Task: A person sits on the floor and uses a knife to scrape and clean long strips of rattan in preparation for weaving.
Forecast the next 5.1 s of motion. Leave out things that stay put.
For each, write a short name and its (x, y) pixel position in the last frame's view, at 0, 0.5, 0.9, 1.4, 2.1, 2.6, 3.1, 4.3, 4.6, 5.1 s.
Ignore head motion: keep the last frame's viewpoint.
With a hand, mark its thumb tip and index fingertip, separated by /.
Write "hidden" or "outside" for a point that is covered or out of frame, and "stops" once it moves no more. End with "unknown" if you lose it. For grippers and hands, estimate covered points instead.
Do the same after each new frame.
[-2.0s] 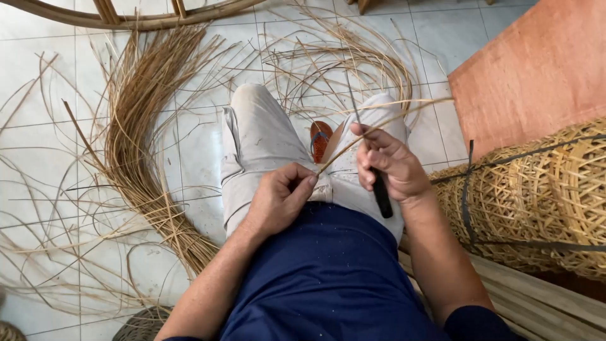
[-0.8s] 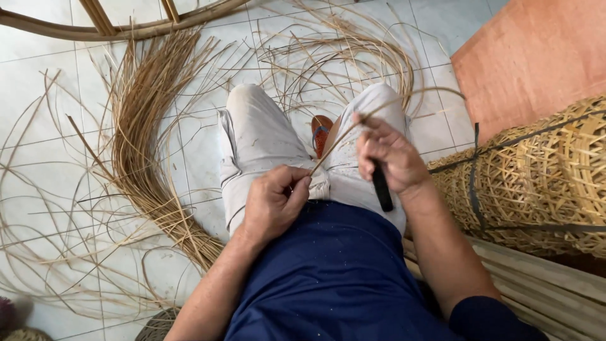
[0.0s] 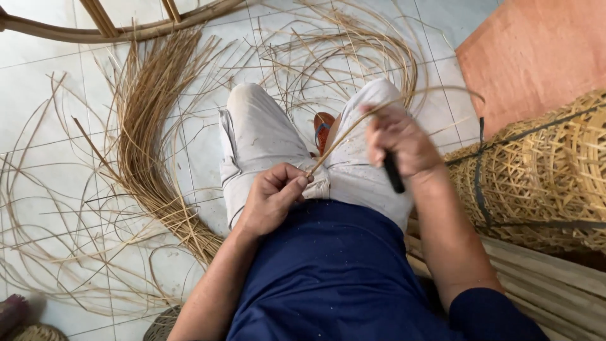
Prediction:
black-handled knife: (381, 128) (314, 173) (311, 175) (310, 173) (312, 170) (405, 126) (310, 172) (352, 156) (387, 125) (349, 168)
long rattan strip: (360, 119) (352, 119) (347, 130) (350, 123) (353, 138) (344, 119) (341, 120) (364, 123) (372, 116) (369, 134)
left hand: (304, 179)/(308, 179) (311, 173)/(316, 185) (306, 172)/(309, 185) (315, 171)/(320, 173) (318, 178)/(313, 169) (296, 168)/(301, 158) (312, 172)/(314, 177) (310, 174)/(312, 173) (312, 180)/(316, 182) (313, 178)/(314, 185)
right hand: (371, 137)/(361, 110) (326, 187)/(314, 144) (318, 187)/(310, 153) (319, 187)/(321, 153) (321, 185)/(316, 162) (403, 126)/(402, 96) (320, 184)/(312, 149) (349, 157)/(339, 131) (382, 130)/(373, 103) (349, 176)/(335, 144)

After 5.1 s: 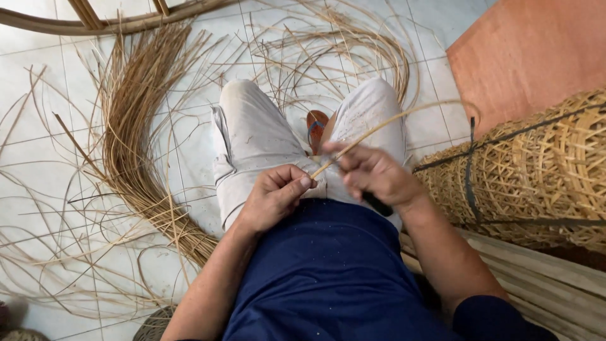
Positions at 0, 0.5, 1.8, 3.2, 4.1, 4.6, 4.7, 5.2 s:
black-handled knife: (345, 170) (350, 170) (364, 150) (370, 150) (345, 172) (314, 173) (308, 176) (306, 175)
long rattan strip: (365, 135) (361, 141) (367, 129) (359, 127) (358, 133) (358, 127) (355, 123) (349, 123)
left hand: (308, 180)/(309, 187) (308, 184)/(309, 189) (310, 180)/(310, 184) (307, 179)/(308, 183) (308, 184)/(315, 179) stops
right hand: (344, 178)/(330, 146) (350, 172)/(346, 152) (363, 153)/(349, 131) (369, 155)/(352, 147) (338, 177)/(326, 162) (324, 188)/(311, 157) (320, 190)/(307, 156) (317, 191)/(311, 155)

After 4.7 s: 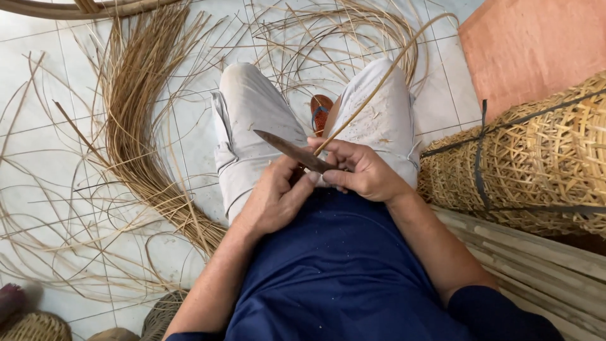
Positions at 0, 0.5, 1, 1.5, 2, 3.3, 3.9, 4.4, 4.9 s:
black-handled knife: (312, 162) (311, 161) (314, 156) (312, 157) (320, 162) (358, 149) (363, 149) (340, 159) (376, 137)
long rattan strip: (363, 105) (356, 105) (357, 120) (359, 125) (364, 107) (367, 111) (366, 123) (363, 124) (381, 102)
left hand: (317, 171)/(325, 160) (319, 162)/(321, 163) (315, 162)/(314, 168) (313, 164)/(311, 162) (308, 159)/(313, 163) (310, 158)/(313, 156) (313, 164)/(316, 165) (308, 168)/(311, 177) (319, 166)/(320, 176)
right hand: (325, 176)/(312, 140) (322, 177)/(315, 140) (322, 171)/(324, 140) (320, 169)/(313, 146) (332, 176)/(319, 139) (352, 150)/(341, 124) (361, 151)/(348, 124) (344, 169)/(335, 155) (369, 141)/(362, 121)

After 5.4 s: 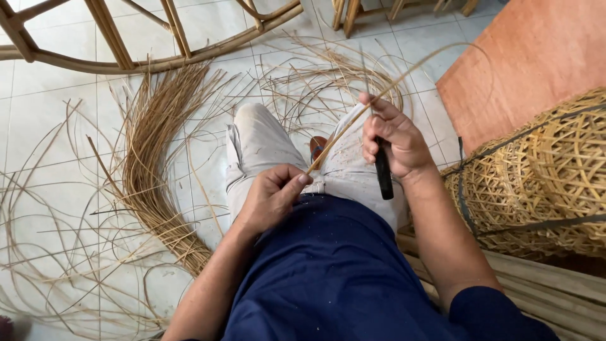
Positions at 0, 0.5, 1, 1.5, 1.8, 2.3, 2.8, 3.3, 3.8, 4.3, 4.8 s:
black-handled knife: (374, 123) (336, 155) (313, 173) (320, 178) (339, 175) (315, 177) (336, 174) (320, 169) (320, 161) (308, 164) (303, 167)
long rattan strip: (360, 114) (343, 116) (340, 135) (342, 141) (336, 131) (332, 136) (336, 148) (324, 146) (324, 138) stops
left hand: (306, 175)/(308, 183) (300, 167)/(304, 175) (305, 173)/(308, 181) (305, 177)/(306, 189) (305, 177)/(307, 183) (302, 176)/(306, 183) (299, 188)/(303, 193) (303, 179)/(309, 180) (303, 181)/(311, 170) (295, 179)/(308, 175) (299, 172)/(303, 176)
right hand: (371, 124)/(362, 97) (330, 153)/(317, 131) (318, 186)/(301, 159) (324, 185)/(305, 157) (330, 171)/(313, 143) (319, 186)/(299, 160) (332, 176)/(324, 162) (324, 180)/(309, 153) (323, 170)/(314, 137) (314, 176)/(309, 143) (311, 180)/(306, 145)

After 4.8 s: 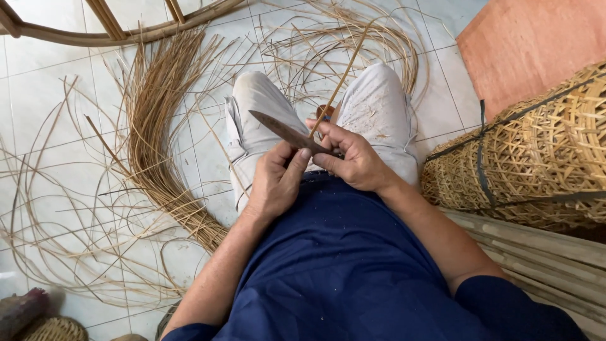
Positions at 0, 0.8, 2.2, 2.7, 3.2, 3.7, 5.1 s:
black-handled knife: (308, 144) (305, 149) (383, 114) (305, 155) (378, 115) (373, 129) (325, 151)
long rattan strip: (328, 106) (323, 108) (317, 111) (321, 114) (327, 125) (330, 119) (335, 133)
left hand: (303, 151)/(308, 155) (312, 151)/(312, 153) (294, 156)/(305, 139) (304, 145)/(305, 163) (301, 158)/(309, 161) (304, 155)/(314, 158) (311, 159)/(316, 162)
right hand: (317, 158)/(310, 120) (312, 162)/(306, 121) (379, 104)/(376, 82) (316, 167)/(301, 135) (372, 112)/(361, 81) (366, 119)/(351, 95) (333, 163)/(315, 137)

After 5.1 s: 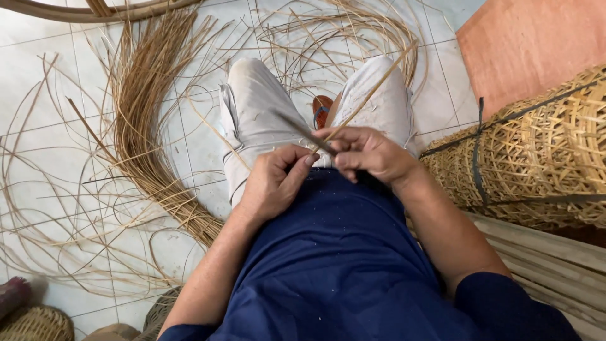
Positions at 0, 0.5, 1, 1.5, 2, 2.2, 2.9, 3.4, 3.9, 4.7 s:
black-handled knife: (327, 148) (371, 112) (351, 130) (320, 153) (338, 146) (349, 120) (313, 139) (302, 147) (303, 143) (357, 107)
long rattan strip: (337, 130) (330, 125) (326, 123) (328, 134) (323, 134) (322, 131) (318, 122) (309, 130) (307, 127) (303, 133)
left hand: (312, 156)/(316, 159) (305, 156)/(309, 157) (303, 149)/(310, 161) (315, 149)/(320, 163) (309, 153)/(315, 158) (303, 153)/(310, 154) (305, 150)/(316, 137) (310, 149)/(311, 157) (309, 141)/(309, 153) (294, 143)/(301, 135)
right hand: (334, 161)/(317, 133) (364, 112)/(352, 83) (343, 126)/(332, 120) (330, 166)/(309, 138) (337, 150)/(322, 117) (349, 128)/(336, 98) (321, 153)/(307, 117) (311, 161)/(299, 122) (308, 157)/(311, 125) (355, 116)/(352, 92)

